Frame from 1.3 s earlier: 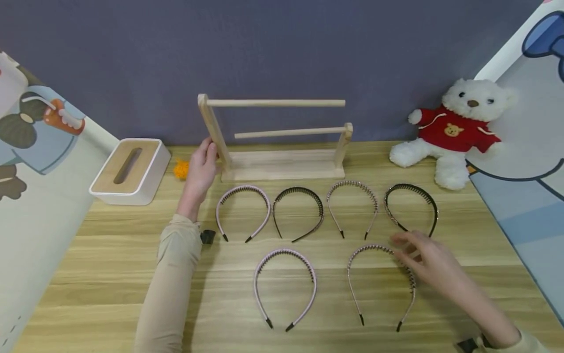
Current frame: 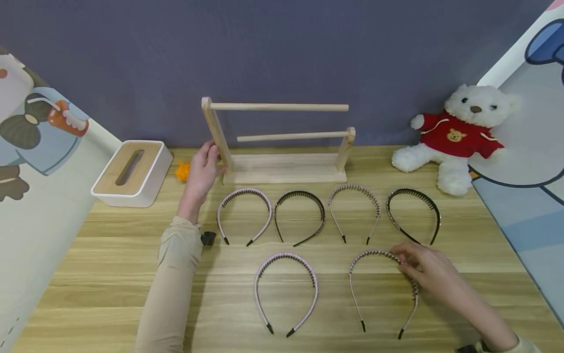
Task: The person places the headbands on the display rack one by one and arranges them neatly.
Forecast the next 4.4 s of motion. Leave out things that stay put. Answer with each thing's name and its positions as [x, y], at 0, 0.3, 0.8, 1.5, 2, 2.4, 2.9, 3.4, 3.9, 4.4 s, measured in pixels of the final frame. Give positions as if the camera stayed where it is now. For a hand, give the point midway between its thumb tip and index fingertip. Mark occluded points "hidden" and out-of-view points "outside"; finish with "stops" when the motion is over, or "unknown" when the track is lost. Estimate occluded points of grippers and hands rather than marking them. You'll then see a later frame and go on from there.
pink and dark striped headband: [377, 252] [377, 251] [381, 242] [381, 221] [379, 208] [374, 199] [369, 185] [365, 171] [363, 149] [364, 133]
right hand: [399, 263] [401, 265] [409, 259] [417, 243] [416, 232] [412, 223] [401, 211] [395, 199] [389, 180] [387, 163]

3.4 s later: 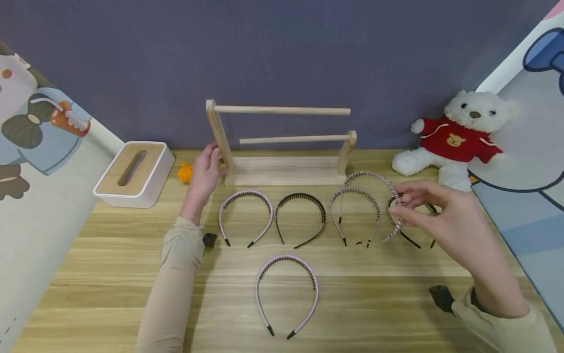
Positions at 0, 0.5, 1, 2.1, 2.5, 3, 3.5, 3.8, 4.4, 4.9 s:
pink and dark striped headband: [368, 174] [366, 152] [367, 137] [367, 109] [361, 101] [350, 97] [337, 92] [329, 89] [307, 82] [291, 79]
right hand: [397, 202] [391, 183] [389, 166] [385, 136] [378, 128] [366, 123] [353, 117] [342, 113] [320, 108] [303, 106]

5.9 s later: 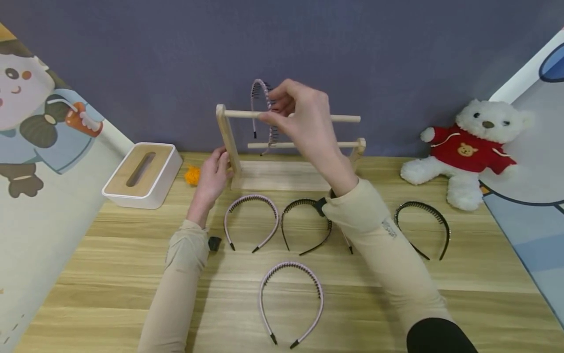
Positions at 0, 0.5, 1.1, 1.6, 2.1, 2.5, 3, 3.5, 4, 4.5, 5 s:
pink and dark striped headband: [260, 81] [243, 89] [235, 100] [230, 108] [230, 111] stops
right hand: [265, 107] [245, 111] [234, 118] [227, 118] [230, 117] [238, 113] [255, 132] [266, 164] [274, 189] [279, 207] [287, 234]

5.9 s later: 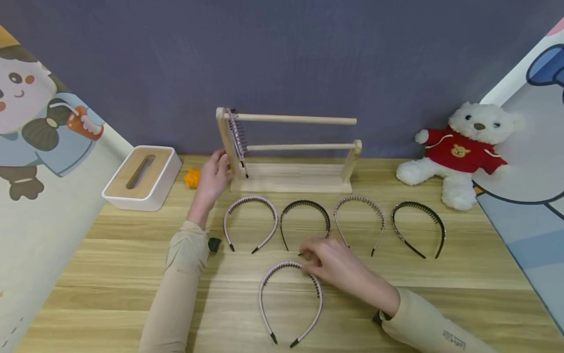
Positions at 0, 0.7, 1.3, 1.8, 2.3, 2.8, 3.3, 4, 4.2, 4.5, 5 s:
light pink toothed headband: [290, 263] [290, 263] [290, 263] [292, 263] [292, 259] [297, 244] [306, 227] [318, 201] [323, 194] [329, 184] [336, 173]
right hand: [303, 265] [305, 274] [305, 275] [305, 276] [305, 273] [314, 258] [325, 241] [339, 216] [343, 210] [350, 202] [356, 191]

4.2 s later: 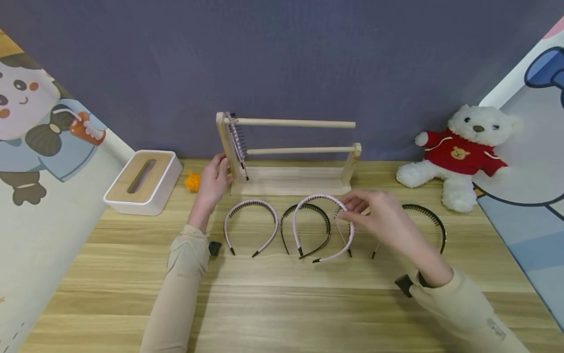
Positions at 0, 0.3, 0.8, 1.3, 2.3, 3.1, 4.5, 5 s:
light pink toothed headband: [323, 196] [328, 186] [335, 175] [340, 166] [356, 152] [362, 145] [371, 122] [367, 111]
right hand: [342, 212] [349, 205] [356, 193] [360, 187] [376, 172] [383, 165] [390, 139] [386, 128]

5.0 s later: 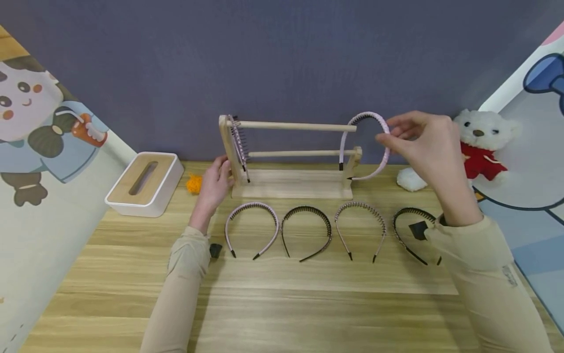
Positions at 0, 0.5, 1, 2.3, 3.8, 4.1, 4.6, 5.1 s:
light pink toothed headband: [368, 114] [363, 108] [352, 104] [321, 102] [278, 95] [272, 94] [263, 94] [257, 99]
right hand: [387, 131] [381, 125] [369, 119] [335, 117] [288, 110] [282, 108] [272, 108] [264, 113]

